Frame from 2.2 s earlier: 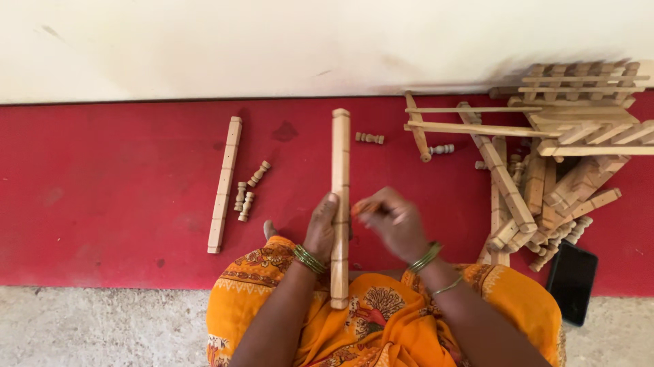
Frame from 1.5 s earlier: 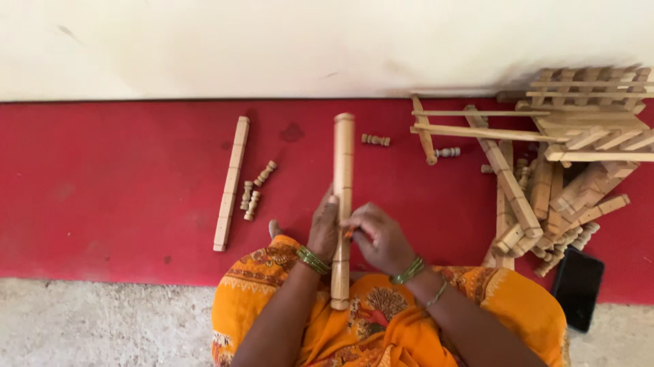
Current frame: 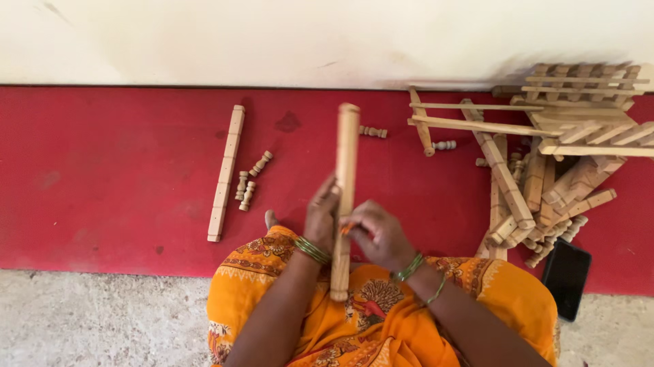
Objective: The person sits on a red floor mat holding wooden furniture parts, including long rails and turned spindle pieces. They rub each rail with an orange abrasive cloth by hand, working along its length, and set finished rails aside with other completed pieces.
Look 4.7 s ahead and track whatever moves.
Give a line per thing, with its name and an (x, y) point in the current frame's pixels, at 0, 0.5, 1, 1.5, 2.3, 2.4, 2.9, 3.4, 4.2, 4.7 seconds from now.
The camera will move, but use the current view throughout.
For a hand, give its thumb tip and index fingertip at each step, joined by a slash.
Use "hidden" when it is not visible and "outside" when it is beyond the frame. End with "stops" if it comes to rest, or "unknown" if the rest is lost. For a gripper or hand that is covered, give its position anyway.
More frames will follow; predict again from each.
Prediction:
long grooved wooden rail: (344, 202) (302, 190) (342, 188) (340, 203) (340, 201) (344, 201) (346, 205) (342, 205) (349, 216) (342, 196)
small orange abrasive cloth: (345, 228) (356, 226) (432, 168) (387, 184) (380, 183) (391, 181) (391, 180) (386, 182) (381, 208) (390, 189)
left hand: (334, 186)/(339, 172) (293, 173)/(295, 169) (357, 200)/(348, 180) (363, 204)/(354, 194) (358, 199)/(346, 194) (358, 202)/(346, 196) (362, 205)/(350, 198) (359, 205)/(348, 198) (349, 197)/(367, 189) (332, 185)/(346, 184)
right hand: (344, 226)/(342, 224) (353, 230)/(350, 226) (433, 166)/(431, 164) (380, 184)/(381, 183) (372, 183)/(371, 182) (380, 175)/(381, 172) (380, 174)/(381, 172) (378, 180)/(378, 178) (380, 197)/(376, 201) (381, 189)/(383, 189)

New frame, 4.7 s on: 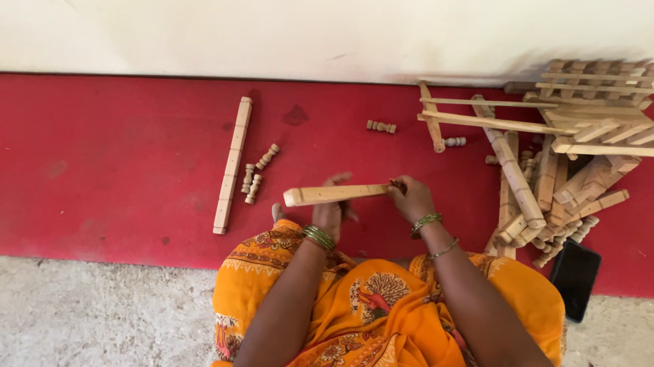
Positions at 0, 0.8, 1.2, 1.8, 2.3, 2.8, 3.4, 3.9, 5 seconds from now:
small orange abrasive cloth: (396, 186) (386, 183) (394, 186) (401, 174) (366, 187) (361, 191) (394, 177) (366, 191) (366, 193)
left hand: (338, 180)/(352, 179) (354, 192)/(348, 174) (355, 191)/(349, 174) (357, 189)/(343, 176) (354, 197)/(343, 185) (354, 196)/(343, 189) (357, 195)/(343, 184) (358, 201)/(343, 194) (359, 201)/(346, 194)
right hand: (387, 185)/(389, 185) (381, 188)/(379, 184) (388, 186)/(390, 182) (397, 175)/(395, 175) (368, 193)/(364, 189) (362, 193)/(358, 190) (391, 173)/(389, 174) (367, 197)/(364, 194) (367, 197)/(364, 194)

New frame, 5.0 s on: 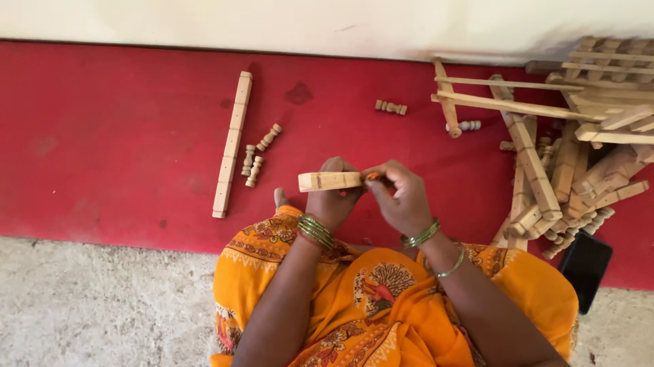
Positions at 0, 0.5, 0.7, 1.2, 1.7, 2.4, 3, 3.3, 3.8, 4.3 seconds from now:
long grooved wooden rail: (347, 179) (349, 168) (355, 166) (348, 179) (348, 178) (345, 176) (304, 151) (315, 140) (319, 150) (313, 150)
small orange abrasive cloth: (372, 177) (408, 164) (408, 164) (382, 168) (374, 171) (390, 166) (394, 159) (369, 173) (343, 223) (348, 218)
left hand: (365, 185)/(352, 178) (355, 171)/(340, 158) (361, 174)/(348, 157) (365, 183)/(351, 175) (366, 184)/(352, 175) (360, 181)/(348, 176) (324, 148)/(317, 147) (343, 158)/(337, 148) (333, 160)/(331, 153) (331, 160)/(326, 162)
right hand: (373, 182)/(370, 178) (401, 159)/(397, 160) (402, 159)/(398, 161) (383, 168)/(380, 166) (375, 176)/(371, 172) (384, 167)/(384, 164) (392, 155)/(389, 156) (368, 174)/(363, 173) (348, 221)/(346, 215) (348, 216)/(348, 211)

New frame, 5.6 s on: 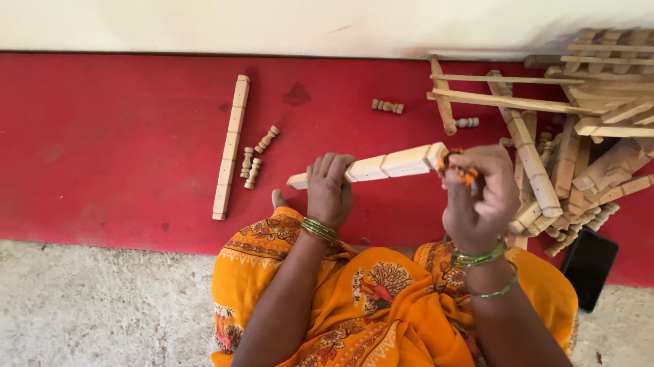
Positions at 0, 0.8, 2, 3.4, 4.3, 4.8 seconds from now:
long grooved wooden rail: (356, 171) (355, 174) (353, 172) (373, 170) (368, 167) (366, 167)
small orange abrasive cloth: (458, 169) (464, 147) (391, 167) (408, 171) (400, 170) (386, 156)
left hand: (343, 177)/(351, 161) (343, 176)/(352, 164) (337, 180)/(323, 157) (357, 187)/(353, 170) (355, 185)/(352, 160) (357, 186)/(355, 162)
right hand: (455, 169)/(457, 162) (461, 152)/(455, 148) (387, 168)/(389, 163) (405, 168)/(404, 168) (397, 167)/(399, 167) (387, 159)/(386, 156)

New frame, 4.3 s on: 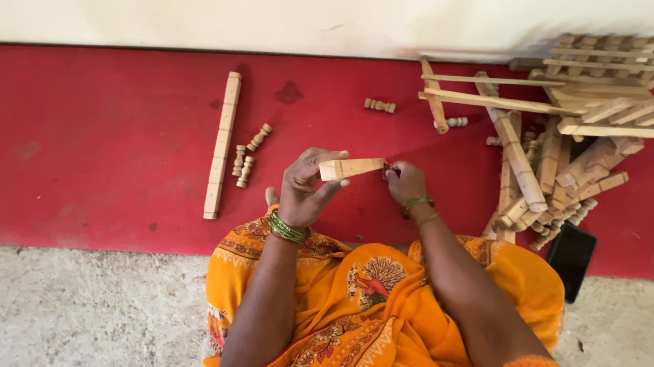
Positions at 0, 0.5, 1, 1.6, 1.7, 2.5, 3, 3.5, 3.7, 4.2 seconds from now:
long grooved wooden rail: (362, 165) (360, 165) (357, 164) (353, 175) (360, 176) (362, 175) (351, 176) (364, 178) stops
small orange abrasive cloth: (389, 169) (378, 155) (410, 149) (371, 161) (388, 165) (396, 170) (364, 174) (396, 171) (378, 160) (400, 168)
left hand: (348, 183)/(346, 158) (351, 184)/(349, 160) (355, 182)/(341, 165) (352, 188)/(339, 172) (354, 188)/(341, 173) (354, 186)/(342, 172) (361, 191)/(347, 177) (359, 188)/(345, 174) (362, 189)/(350, 174) (357, 182)/(341, 169)
right hand: (387, 166)/(389, 166) (379, 158)/(377, 155) (407, 148)/(406, 144) (373, 165)/(369, 165) (388, 166)/(388, 167) (395, 172)/(395, 168) (373, 183)/(368, 178) (396, 171)/(397, 170) (384, 169)/(377, 163) (398, 167)/(400, 165)

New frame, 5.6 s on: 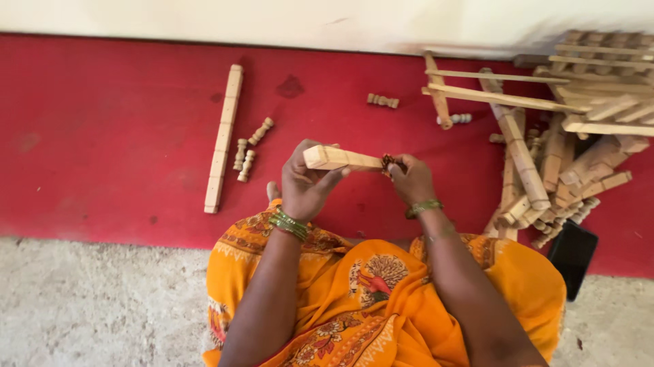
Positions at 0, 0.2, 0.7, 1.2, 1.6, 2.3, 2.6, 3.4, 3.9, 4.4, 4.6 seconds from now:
small orange abrasive cloth: (390, 163) (371, 159) (395, 168) (368, 160) (385, 162) (389, 164) (368, 156) (370, 154) (390, 165) (370, 156) (385, 161)
left hand: (346, 168)/(334, 155) (357, 176)/(350, 161) (355, 179)/(345, 170) (356, 179)/(345, 167) (351, 180)/(344, 168) (351, 178)/(344, 169) (356, 180)/(351, 167) (359, 179)/(355, 162) (354, 175)/(349, 166) stops
right hand: (390, 164)/(390, 159) (377, 164)/(371, 159) (396, 164)/(396, 160) (374, 165)/(369, 162) (387, 162)/(386, 158) (391, 167)/(389, 164) (376, 168)/(371, 160) (376, 165)/(370, 158) (391, 166)/(390, 161) (372, 167)/(367, 163) (388, 163)/(385, 158)

